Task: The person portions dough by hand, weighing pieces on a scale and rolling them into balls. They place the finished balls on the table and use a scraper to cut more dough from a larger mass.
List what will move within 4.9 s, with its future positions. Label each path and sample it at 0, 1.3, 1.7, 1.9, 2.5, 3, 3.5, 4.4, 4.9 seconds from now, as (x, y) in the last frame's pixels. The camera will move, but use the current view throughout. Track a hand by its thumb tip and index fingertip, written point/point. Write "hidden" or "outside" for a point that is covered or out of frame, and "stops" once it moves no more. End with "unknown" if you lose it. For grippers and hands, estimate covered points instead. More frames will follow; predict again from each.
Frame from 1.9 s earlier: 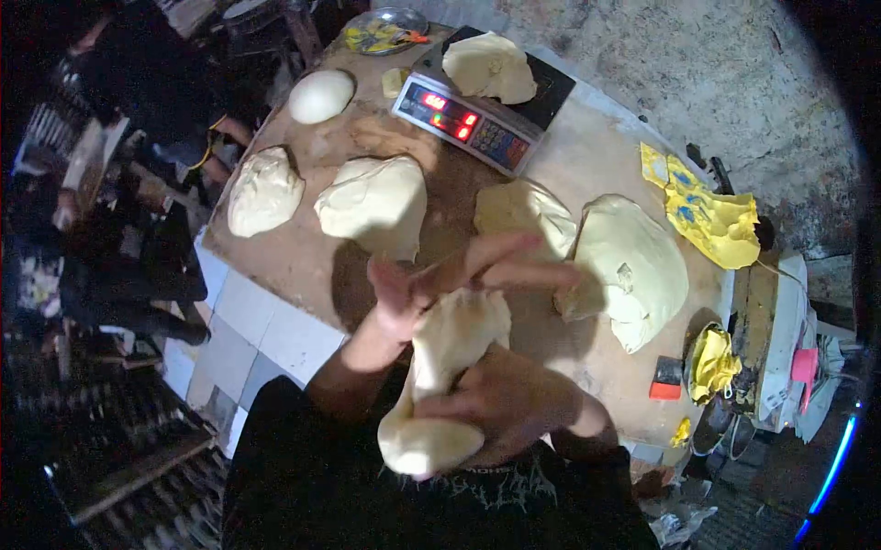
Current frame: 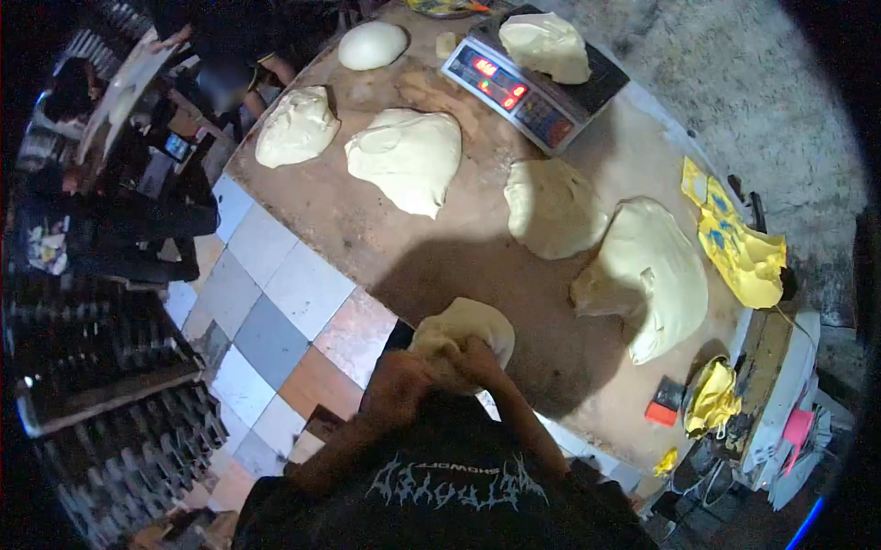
pale dough portion: (465, 341) (486, 327) (492, 295) (476, 265) (473, 343) (491, 302) (457, 284) (450, 277) (457, 326)
left hand: (419, 365)/(422, 360) (364, 309)/(401, 305) (493, 283)/(496, 269) (481, 235)/(478, 250) (408, 264)/(416, 276) (505, 273)/(501, 275) (447, 141)/(492, 208) (456, 243)/(462, 239) (338, 130)/(410, 155)
right hand: (444, 349)/(455, 349) (492, 328)/(487, 314) (532, 351)/(542, 337) (471, 291)/(499, 235) (492, 330)/(477, 331) (503, 365)/(540, 327) (406, 362)/(406, 341) (457, 312)/(493, 281) (435, 377)/(429, 354)

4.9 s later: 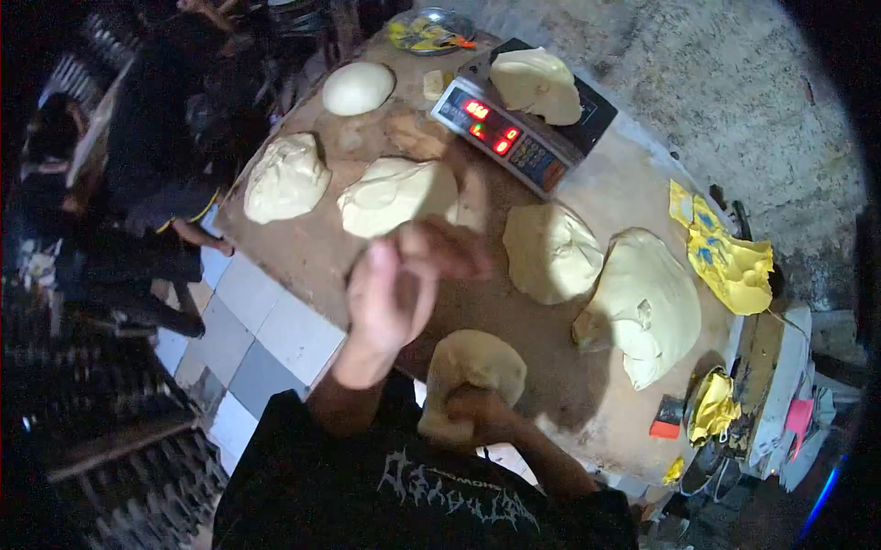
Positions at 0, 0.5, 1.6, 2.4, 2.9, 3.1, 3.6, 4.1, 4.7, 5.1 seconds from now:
pale dough portion: (471, 382) (478, 374) (445, 377) (428, 343) (532, 396) (524, 381) (463, 325) (535, 389) (478, 323) (510, 405)
left hand: (369, 238)/(450, 266) (492, 332)/(488, 331) (490, 401)/(492, 374) (382, 337)/(383, 326) (534, 380)/(516, 370) (496, 333)/(472, 319) (429, 300)/(425, 283) (578, 385)/(572, 357) (465, 271)/(467, 252) (544, 392)/(532, 373)
right hand: (454, 433)/(446, 411) (518, 412)/(516, 388) (505, 361)/(474, 364) (401, 273)/(400, 283) (556, 353)/(549, 349) (569, 361)/(556, 349) (443, 258)/(443, 273) (587, 371)/(570, 360) (472, 250)/(474, 256) (550, 385)/(543, 374)

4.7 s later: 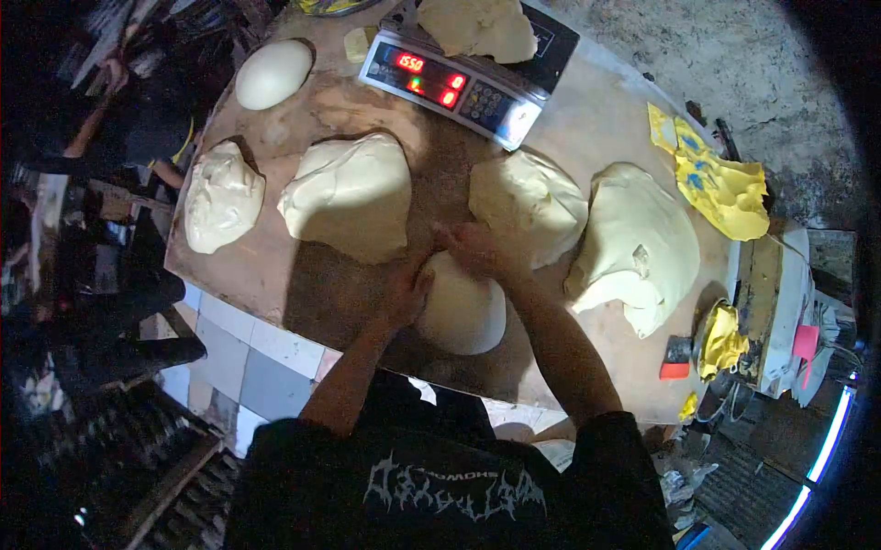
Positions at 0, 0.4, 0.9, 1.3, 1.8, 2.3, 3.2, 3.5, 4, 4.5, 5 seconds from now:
pale dough portion: (460, 302) (511, 381) (453, 330) (470, 291) (494, 340) (385, 347) (228, 159) stops
pale dough portion: (222, 197) (222, 197) (222, 197) (222, 197) (222, 197) (222, 197) (254, 299) (252, 341) (477, 330) (482, 314) (455, 321)
left hand: (429, 264)/(429, 237) (544, 373)/(527, 349) (450, 289)/(451, 263) (455, 280)/(449, 252) (480, 330)/(476, 301) (360, 280)/(375, 279) (230, 327)/(244, 306) (202, 344)/(224, 286) (464, 394)/(465, 367) (492, 263)/(473, 221) (396, 207)/(449, 217)
right hand: (434, 234)/(440, 235) (549, 363)/(539, 349) (477, 290)/(470, 279) (476, 260)/(474, 252) (548, 347)/(537, 321) (407, 337)/(425, 313) (193, 170)/(214, 128) (169, 313)/(167, 287) (483, 386)/(496, 374) (485, 382)/(528, 339) (479, 478)/(496, 350)

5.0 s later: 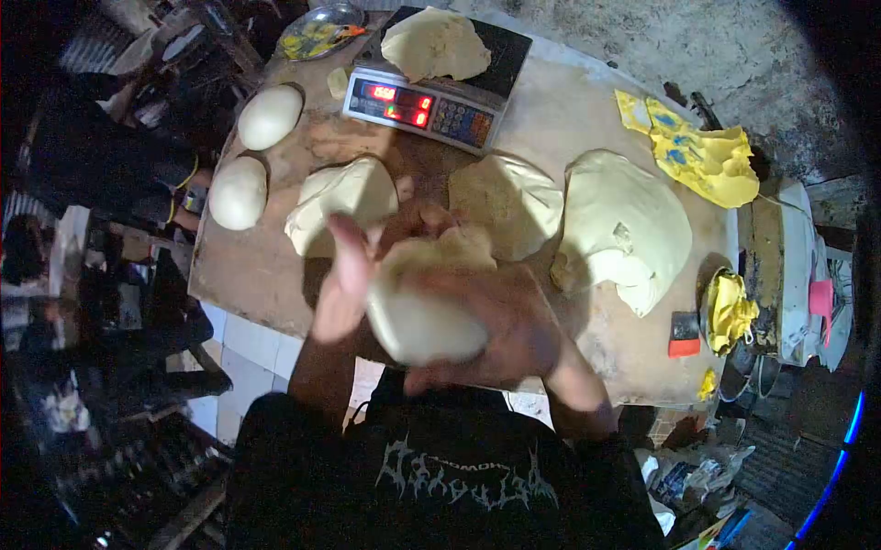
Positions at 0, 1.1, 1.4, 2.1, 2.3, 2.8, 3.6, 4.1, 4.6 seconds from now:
pale dough portion: (429, 300) (476, 318) (422, 341) (476, 344) (476, 320) (447, 349) (470, 332) (435, 348) (459, 336)
left hand: (371, 210)/(419, 215) (455, 310)/(457, 305) (379, 300)/(434, 326) (500, 378)/(504, 352) (478, 293)/(476, 276) (361, 235)/(404, 294) (460, 315)/(461, 294) (404, 229)/(462, 295) (483, 404)/(478, 371)
right hand: (412, 391)/(398, 266) (477, 341)/(500, 289) (420, 387)/(387, 366) (486, 366)/(494, 351) (552, 401)/(580, 359) (391, 424)/(386, 395) (498, 358)/(503, 327) (409, 387)/(384, 362) (482, 314)/(473, 321)

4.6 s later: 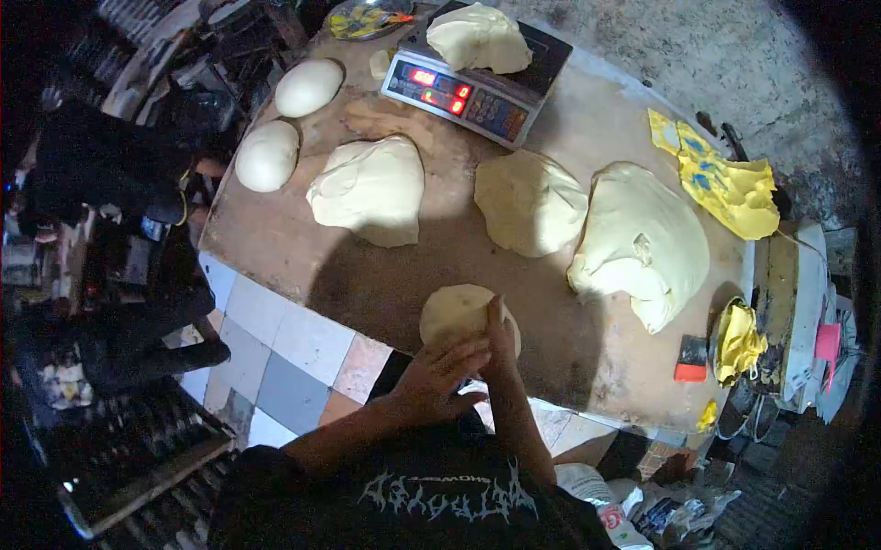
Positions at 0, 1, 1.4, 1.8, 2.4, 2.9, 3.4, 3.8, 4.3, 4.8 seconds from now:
pale dough portion: (468, 324) (452, 357) (447, 329) (447, 316) (463, 370) (469, 319) (442, 294) (508, 358) (462, 318) (490, 339)
left hand: (485, 392)/(485, 355) (264, 169)/(319, 200) (465, 320)/(464, 296) (458, 267)/(456, 283) (318, 409)/(388, 379) (461, 272)/(462, 273) (392, 276)/(406, 260) (502, 332)/(498, 313) (401, 221)/(409, 211) (482, 311)/(480, 299)
right hand: (494, 303)/(484, 312) (426, 393)/(429, 384) (500, 294)/(462, 293) (446, 336)/(487, 291) (427, 380)/(433, 369) (493, 351)/(520, 317) (453, 239)/(450, 252) (536, 337)/(525, 325) (484, 284)/(483, 271) (524, 296)/(522, 291)

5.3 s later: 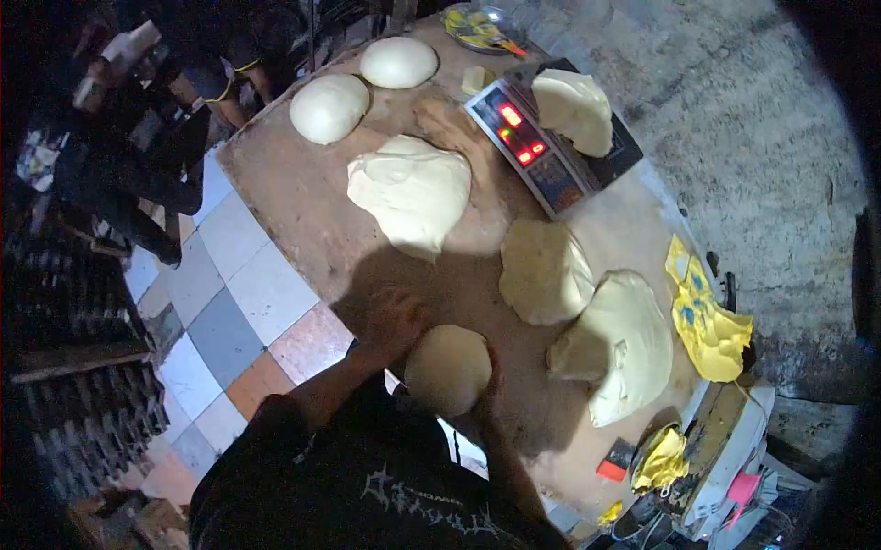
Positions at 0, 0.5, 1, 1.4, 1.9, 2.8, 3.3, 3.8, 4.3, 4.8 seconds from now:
pale dough portion: (447, 370) (459, 365) (466, 393) (374, 321) (291, 183) (277, 177) stops
broad pale dough portion: (410, 192) (410, 192) (410, 192) (410, 192) (408, 195) (526, 53) (436, 316) (426, 261) (445, 191) (430, 340)
left hand: (427, 307)/(417, 297) (468, 330)/(462, 327) (465, 364)/(469, 343) (346, 266)/(367, 282) (265, 172)/(260, 175) (292, 162)/(308, 163) (324, 347)/(327, 341) (446, 267)/(452, 230) (470, 125)/(467, 103) (381, 416)/(365, 380)
right hand: (482, 354)/(488, 331) (496, 321)/(500, 314) (483, 405)/(505, 390) (386, 323)/(400, 303) (397, 120)/(417, 117) outside (412, 399)/(419, 385) (488, 231)/(505, 214) (481, 158)/(500, 161) (434, 365)/(442, 363)

